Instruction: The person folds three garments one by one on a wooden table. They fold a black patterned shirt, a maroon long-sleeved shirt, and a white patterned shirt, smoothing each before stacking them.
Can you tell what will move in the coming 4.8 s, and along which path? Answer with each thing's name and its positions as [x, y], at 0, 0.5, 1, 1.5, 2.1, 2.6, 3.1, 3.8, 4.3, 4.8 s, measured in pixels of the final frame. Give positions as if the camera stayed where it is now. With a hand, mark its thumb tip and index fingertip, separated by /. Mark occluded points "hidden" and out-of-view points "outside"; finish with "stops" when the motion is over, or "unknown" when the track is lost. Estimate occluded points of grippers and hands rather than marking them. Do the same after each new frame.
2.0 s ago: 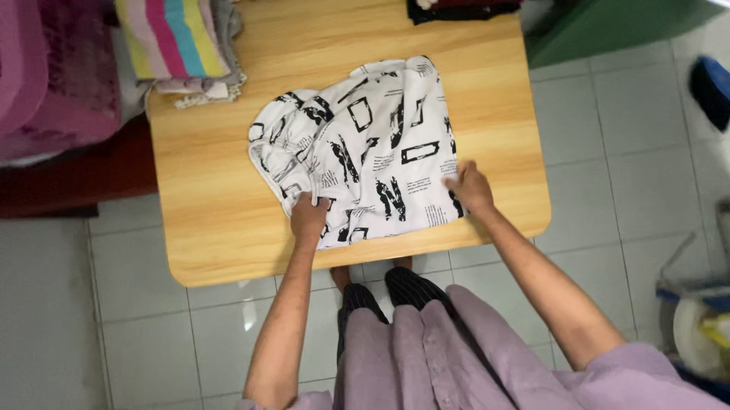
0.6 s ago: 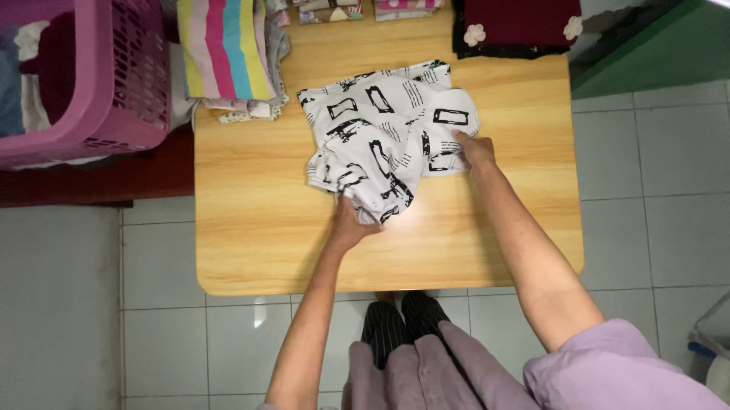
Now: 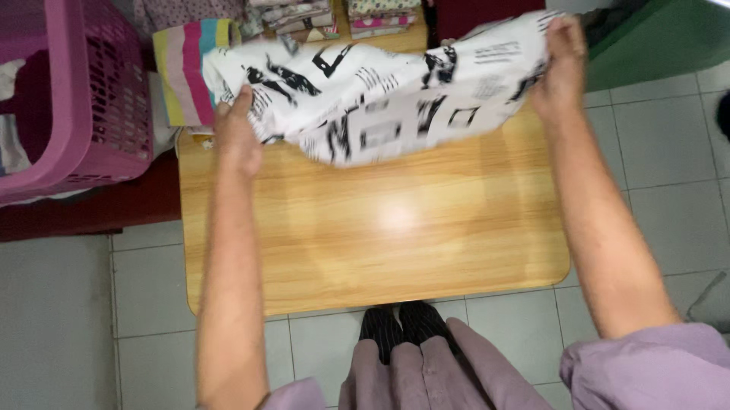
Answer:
white garment with black print: [382, 97] [405, 158] [402, 147] [407, 183] [416, 196] [417, 199] [421, 198] [419, 200] [402, 181] [402, 193]
left hand: [248, 92]/[252, 88] [342, 213]/[330, 198] [293, 165]/[285, 155] [337, 227]/[321, 219] [344, 161]/[334, 141] [396, 176]/[384, 149] [355, 168]/[350, 163] [348, 171]/[341, 173] [303, 179]/[283, 169] [310, 202]/[316, 213]
right hand: [553, 23]/[552, 28] [491, 187]/[490, 191] [526, 116]/[527, 118] [506, 189]/[506, 179] [417, 179]/[417, 177] [442, 148]/[457, 137] [463, 106]/[461, 109] [462, 102]/[462, 99] [395, 209]/[397, 192] [496, 166]/[496, 165]

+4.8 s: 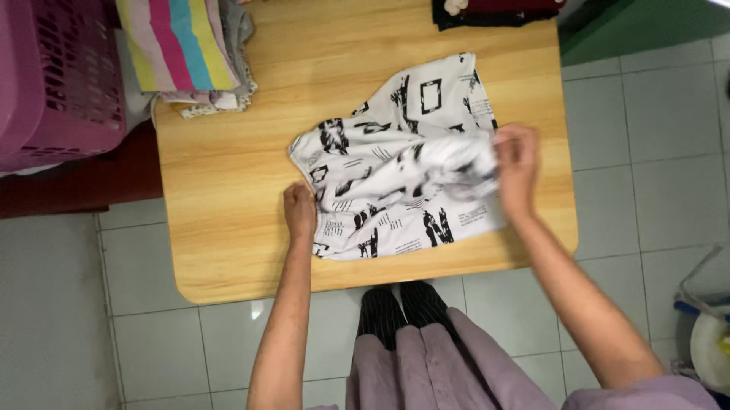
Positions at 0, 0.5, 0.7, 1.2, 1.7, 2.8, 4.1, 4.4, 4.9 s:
left hand: [301, 182]/[309, 192] [317, 185]/[318, 186] [331, 196]/[330, 184] [297, 192]/[301, 178] [320, 211]/[318, 194] [291, 162]/[295, 160] [349, 175]/[331, 147] [330, 179]/[309, 150] [325, 230]/[301, 202]
right hand: [502, 142]/[502, 140] [506, 144]/[501, 149] [498, 136]/[503, 138] [563, 32]/[564, 44] [503, 139]/[500, 140] [468, 85]/[474, 91] [402, 136]/[394, 112] [468, 120]/[479, 95] [503, 193]/[516, 165]

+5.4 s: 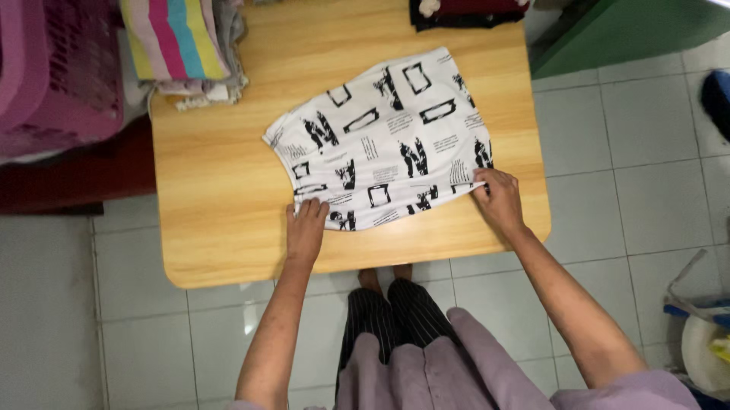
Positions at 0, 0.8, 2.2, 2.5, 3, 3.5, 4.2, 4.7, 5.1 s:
white garment with black print: [386, 146] [403, 172] [389, 144] [389, 144] [389, 144] [389, 144] [393, 167] [386, 170] [375, 169]
left hand: [317, 219]/[324, 204] [282, 144]/[268, 135] [314, 153]/[306, 130] [322, 164]/[307, 138] [312, 196]/[297, 172] [314, 208]/[305, 187] [300, 207]/[290, 205] [305, 205]/[286, 203] [289, 188]/[266, 152]
right hand: [478, 184]/[480, 182] [504, 71]/[510, 56] [410, 118]/[412, 100] [449, 111]/[458, 82] [427, 172]/[431, 148] [421, 208]/[423, 182] [336, 191]/[328, 166] [351, 200]/[341, 175] [333, 202]/[329, 182]

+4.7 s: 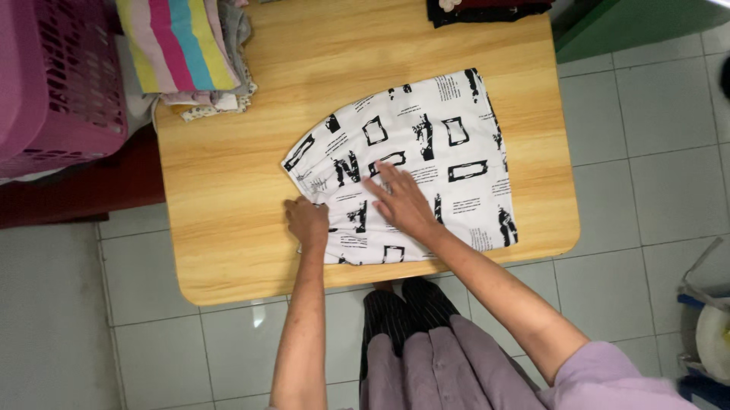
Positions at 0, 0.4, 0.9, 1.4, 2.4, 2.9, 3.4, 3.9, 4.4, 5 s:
white garment with black print: [408, 173] [400, 177] [437, 169] [441, 166] [453, 173] [445, 185] [435, 180] [445, 209] outside outside
left hand: [323, 207]/[304, 205] [309, 195]/[284, 156] [498, 214]/[490, 174] [428, 253]/[429, 234] [443, 202]/[429, 170] [416, 157]/[401, 129] [392, 206]/[374, 193] [403, 215]/[394, 179] [475, 12]/outside [425, 14]/outside
right hand: [372, 206]/[362, 180] [354, 208]/[349, 187] [498, 161]/[474, 166] [504, 172]/[508, 152] [384, 90]/[387, 88] [456, 154]/[466, 128] [458, 191]/[480, 181] [476, 204]/[474, 191] outside outside

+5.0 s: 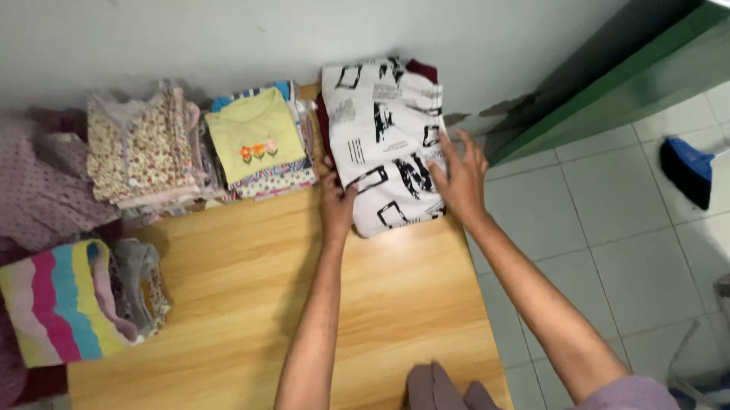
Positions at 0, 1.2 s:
white garment with black print: [384, 146] [411, 260]
left hand: [355, 185]/[338, 172] [218, 401]/[214, 401]
right hand: [431, 164]/[443, 133] [285, 372]/[293, 372]

